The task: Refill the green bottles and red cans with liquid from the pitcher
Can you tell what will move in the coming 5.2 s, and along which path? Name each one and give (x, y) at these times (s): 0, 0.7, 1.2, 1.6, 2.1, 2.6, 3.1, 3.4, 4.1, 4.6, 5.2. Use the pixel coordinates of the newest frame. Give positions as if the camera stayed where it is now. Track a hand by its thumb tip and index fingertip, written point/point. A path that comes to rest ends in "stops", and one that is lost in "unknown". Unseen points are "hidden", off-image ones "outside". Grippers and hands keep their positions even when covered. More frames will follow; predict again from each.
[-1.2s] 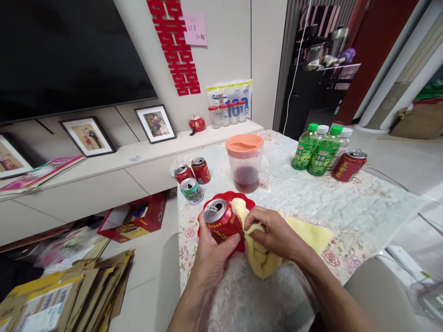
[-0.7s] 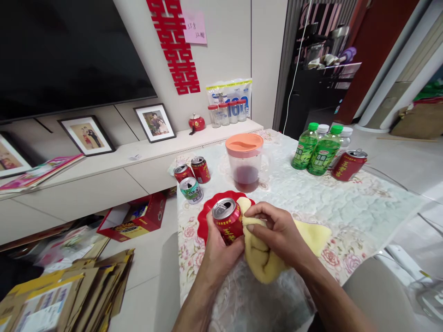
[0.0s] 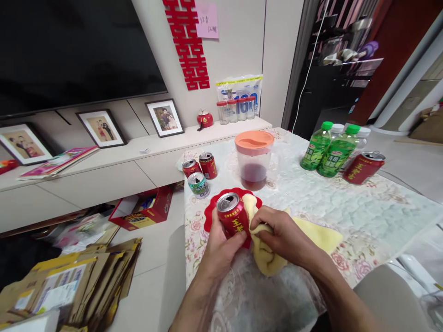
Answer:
red drink can: (233, 214) (235, 219) (231, 215) (237, 217) (235, 217) (234, 215) (240, 219) (240, 218) (241, 216) (231, 212) (234, 215)
yellow cloth: (273, 242) (272, 242) (275, 245) (274, 245) (273, 240) (277, 245) (276, 236) (279, 231) (278, 239) (276, 240) (275, 246)
left hand: (251, 230)/(232, 202) (262, 235)/(235, 205) (251, 229)/(229, 203) (262, 232)/(237, 204) (263, 235)/(234, 205) (253, 229)/(229, 202) (260, 232)/(234, 205) unknown
right hand: (263, 232)/(253, 232) (256, 227)/(250, 228) (267, 236)/(254, 236) (259, 223)/(255, 221) (261, 230)/(250, 233) (263, 229)/(255, 228) (265, 219)/(255, 225) (255, 227)/(245, 235) (263, 211)/(256, 208) (262, 234)/(251, 237) (257, 223)/(253, 221)

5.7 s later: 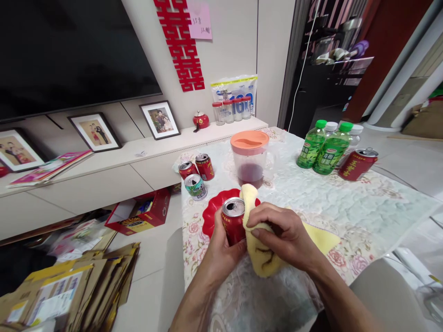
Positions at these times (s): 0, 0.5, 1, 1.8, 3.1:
red drink can: (234, 219) (228, 216) (232, 217) (228, 213) (225, 217)
left hand: (259, 235)/(234, 202) (248, 232)/(230, 202) (257, 230)/(233, 205) (241, 219)/(229, 201) (223, 212)/(220, 197)
right hand: (254, 228)/(249, 229) (262, 235)/(249, 235) (251, 228)/(246, 226) (259, 219)/(250, 217) (258, 236)/(251, 236)

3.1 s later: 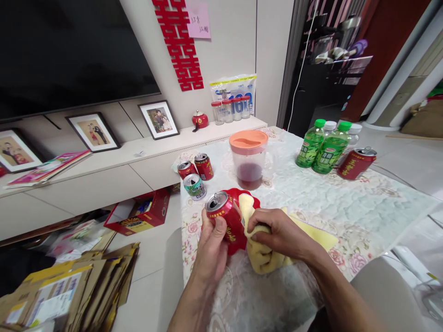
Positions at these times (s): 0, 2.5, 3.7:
red drink can: (224, 217) (231, 213) (227, 206)
yellow cloth: (271, 242) (266, 244) (284, 229)
left hand: (222, 212)/(219, 197) (228, 214)/(220, 200) (211, 201)/(211, 190)
right hand: (257, 236)/(250, 236) (251, 214)/(250, 211) (282, 202)/(276, 203)

